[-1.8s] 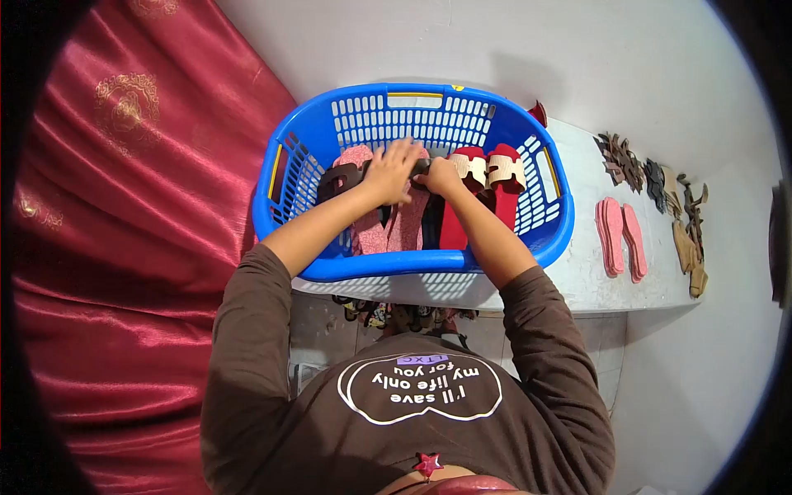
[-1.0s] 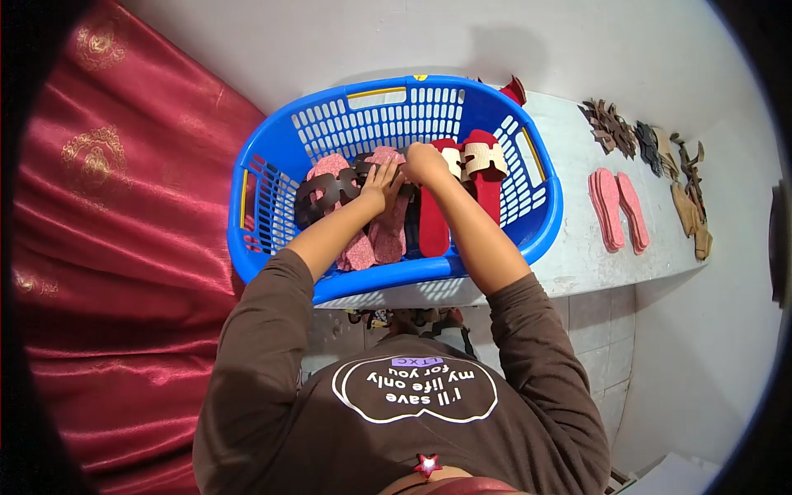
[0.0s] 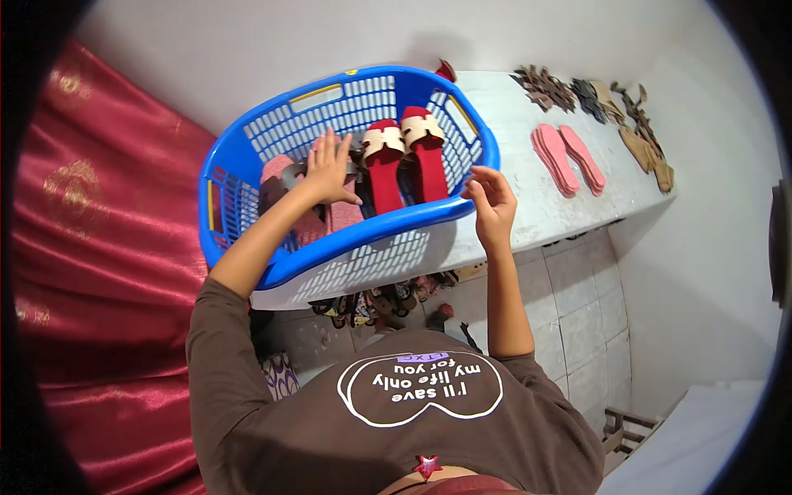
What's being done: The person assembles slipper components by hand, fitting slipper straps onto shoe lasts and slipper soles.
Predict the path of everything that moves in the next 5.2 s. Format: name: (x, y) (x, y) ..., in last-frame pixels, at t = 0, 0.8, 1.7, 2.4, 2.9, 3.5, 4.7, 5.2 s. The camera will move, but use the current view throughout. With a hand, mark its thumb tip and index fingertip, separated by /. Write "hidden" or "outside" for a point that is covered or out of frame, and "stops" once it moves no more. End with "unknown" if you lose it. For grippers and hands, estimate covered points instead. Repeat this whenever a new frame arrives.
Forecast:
pink speckled slipper sole: (556, 158) (556, 158) (556, 158) (564, 153) (612, 133) (637, 144) (626, 154) (626, 154)
left hand: (356, 202)/(347, 134) (608, 275)/(602, 240) (576, 188)/(576, 170) (585, 151)/(581, 150) (625, 125)/(621, 124) (649, 164)/(648, 158) (636, 179)/(632, 164) (637, 179)/(625, 160)
right hand: (472, 182)/(472, 170) (624, 288)/(623, 285) (585, 206)/(586, 191) (582, 203)/(581, 191) (619, 209)/(616, 202) (651, 233)/(649, 228) (644, 161)/(645, 154) (641, 162)/(641, 156)

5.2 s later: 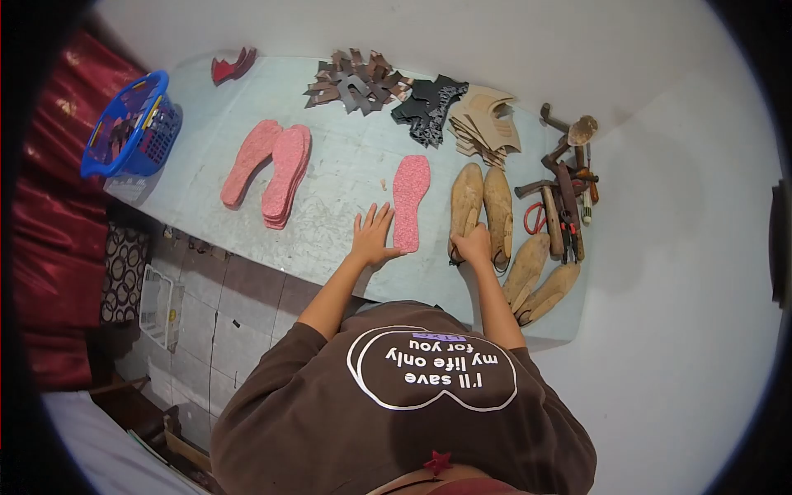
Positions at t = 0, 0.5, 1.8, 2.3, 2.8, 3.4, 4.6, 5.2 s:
pink speckled slipper sole: (408, 202) (408, 202) hidden hidden (416, 129) (422, 127) (383, 168) (376, 181)
wooden shoe last: (465, 209) (443, 210) (410, 196) (411, 191) (407, 162) (408, 163) (409, 180) (400, 190)
left hand: (404, 254)/(391, 210) (400, 253)/(391, 210) (416, 215)/(398, 213) (420, 198)/(415, 205) (411, 180)/(411, 171) (398, 181)/(416, 172) (379, 142)/(411, 148) (373, 152)/(412, 156)
right hand: (455, 235)/(478, 228) (436, 223)/(436, 220) (404, 230)/(424, 227) (401, 236)/(417, 224) (417, 229)/(417, 226) (434, 204)/(433, 206) (399, 220)/(413, 198) (389, 233)/(422, 194)

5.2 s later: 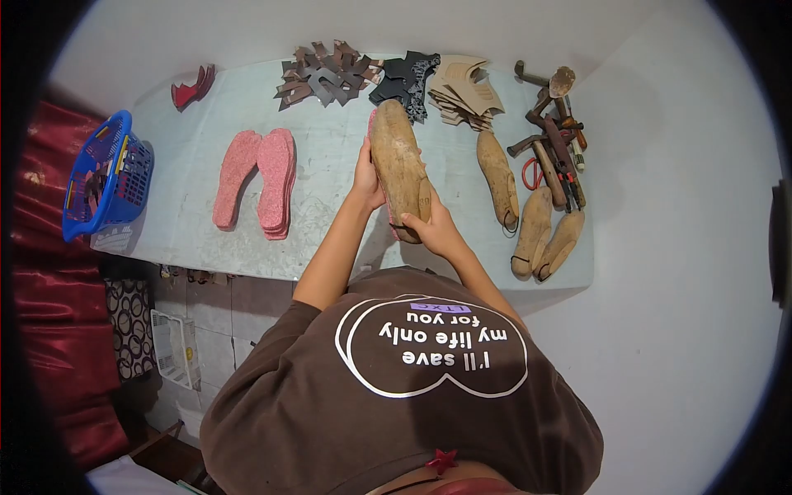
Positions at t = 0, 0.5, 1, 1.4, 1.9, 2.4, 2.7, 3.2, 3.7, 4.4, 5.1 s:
pink speckled slipper sole: (377, 167) (394, 144) (406, 146) (426, 173) hidden hidden hidden hidden hidden hidden hidden
wooden shoe last: (401, 171) (397, 186) (407, 189) (423, 204) (427, 208) (427, 209) (429, 218) stops
dark brown H-shaped strap: hidden hidden hidden hidden hidden hidden hidden (319, 80) (318, 77) (367, 141) (416, 187)
left hand: (368, 137)/(408, 135) (377, 148)/(377, 145) (390, 150)/(389, 148) (411, 173)/(400, 174) (414, 177)/(396, 170) (353, 195)/(343, 173) (343, 189)/(330, 163) (332, 175)/(326, 158) (328, 173)/(325, 160) (327, 171)/(325, 166) (391, 205)/(387, 202)
right hand: (404, 216)/(427, 170) (410, 231)/(428, 191) (418, 232)/(437, 199) (431, 242)/(449, 213) (436, 241)/(450, 215) (431, 229)/(450, 203) (383, 174)/(392, 150) (326, 107)/(335, 85) (325, 79)/(332, 72) (388, 128)/(394, 128) (437, 165)/(440, 162)

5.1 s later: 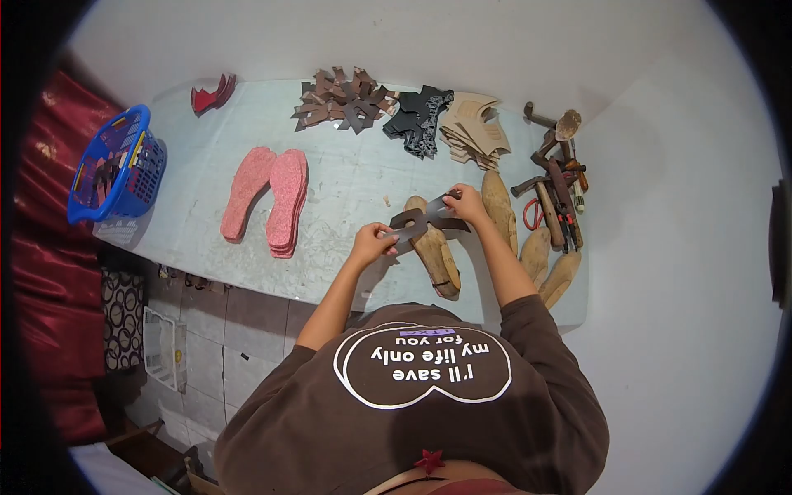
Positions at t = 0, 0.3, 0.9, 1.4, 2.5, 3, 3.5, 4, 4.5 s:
wooden shoe last: (433, 250) (433, 250) (433, 250) (437, 255) (445, 259) stops
dark brown H-shaped strap: (422, 222) (418, 221) (418, 220) (423, 218) (439, 226) stops
left hand: (397, 237)/(393, 233) (405, 235)/(385, 226) (425, 212)/(407, 197) (427, 197)/(415, 197) (444, 201)/(440, 200) (445, 203)/(437, 198) (444, 205)/(440, 199) (444, 205)/(439, 198) (433, 229)/(442, 197)
right hand: (443, 201)/(446, 198) (435, 204)/(442, 189) (425, 217)/(435, 204) (430, 219)/(440, 200) (442, 234)/(459, 200) (438, 242)/(458, 209) (435, 241)/(459, 204) stops

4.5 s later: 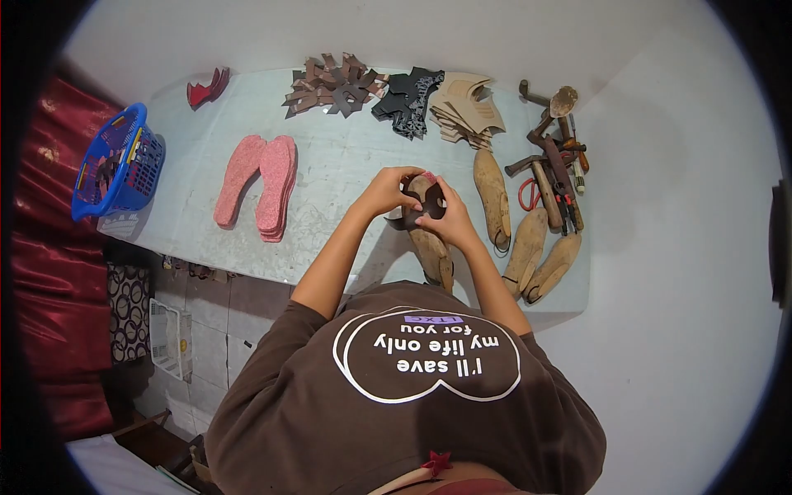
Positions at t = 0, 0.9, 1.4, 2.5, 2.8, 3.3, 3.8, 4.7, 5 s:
pink speckled slipper sole: (429, 177) (453, 182) (454, 187) (432, 192) (419, 193) (412, 194) (428, 197) (451, 198) (465, 196)
wooden shoe last: (429, 241) (443, 240) (443, 242) (432, 247) (426, 248) (422, 249) (431, 252) (442, 251) (450, 250)
dark brown H-shaped strap: (426, 205) (439, 215) (440, 218) (427, 222) (423, 221) (413, 223) (424, 225) (440, 225) (449, 225)
left hand: (414, 208)/(424, 174) (417, 194)/(415, 196) (421, 193)/(425, 196) (420, 225)/(430, 200) (410, 226)/(419, 204) (406, 226)/(412, 208) (418, 231)/(428, 207) (427, 231)/(432, 204) (414, 235)/(416, 232)
right hand: (421, 218)/(441, 179) (453, 201)/(456, 183) (455, 205)/(455, 190) (435, 210)/(440, 199) (455, 219)/(466, 210) (425, 227)/(432, 218) (436, 231)/(431, 213) (449, 229)/(445, 222) (461, 222)/(458, 218)

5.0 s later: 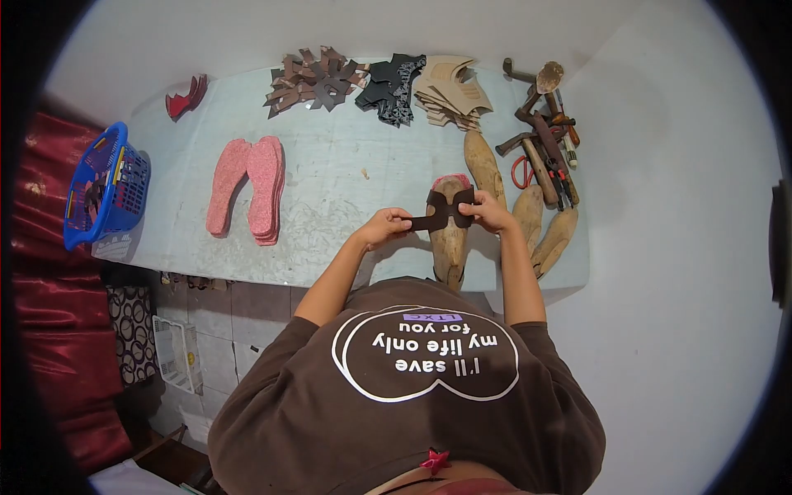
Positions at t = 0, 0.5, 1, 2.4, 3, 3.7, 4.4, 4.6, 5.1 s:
pink speckled slipper sole: (459, 179) (468, 181) (457, 178) (401, 182) (325, 168) (316, 176) (336, 197) (343, 201) (365, 214)
wooden shoe last: (449, 235) (452, 236) (451, 234) (422, 238) (382, 197) (365, 201) (385, 205) (420, 186) (444, 176)
dark brown H-shaped strap: (445, 210) (455, 210) (450, 207) (409, 208) (342, 176) (334, 187) (313, 183) (317, 188) (337, 201)
left hand: (411, 224)/(413, 221) (435, 213)/(443, 209) (448, 223)/(441, 209) (406, 225)/(403, 211) (340, 191)/(355, 185) (334, 196)/(337, 189) (317, 193)/(317, 186) (321, 199)/(320, 192) (340, 216)/(338, 206)
right hand: (458, 206)/(454, 203) (465, 206)/(458, 201) (458, 203)/(452, 199) (423, 199)/(433, 189) (424, 198)/(410, 200) (401, 209)/(411, 185) (408, 233)/(407, 199) (427, 216)/(439, 187) (447, 199)/(468, 176)

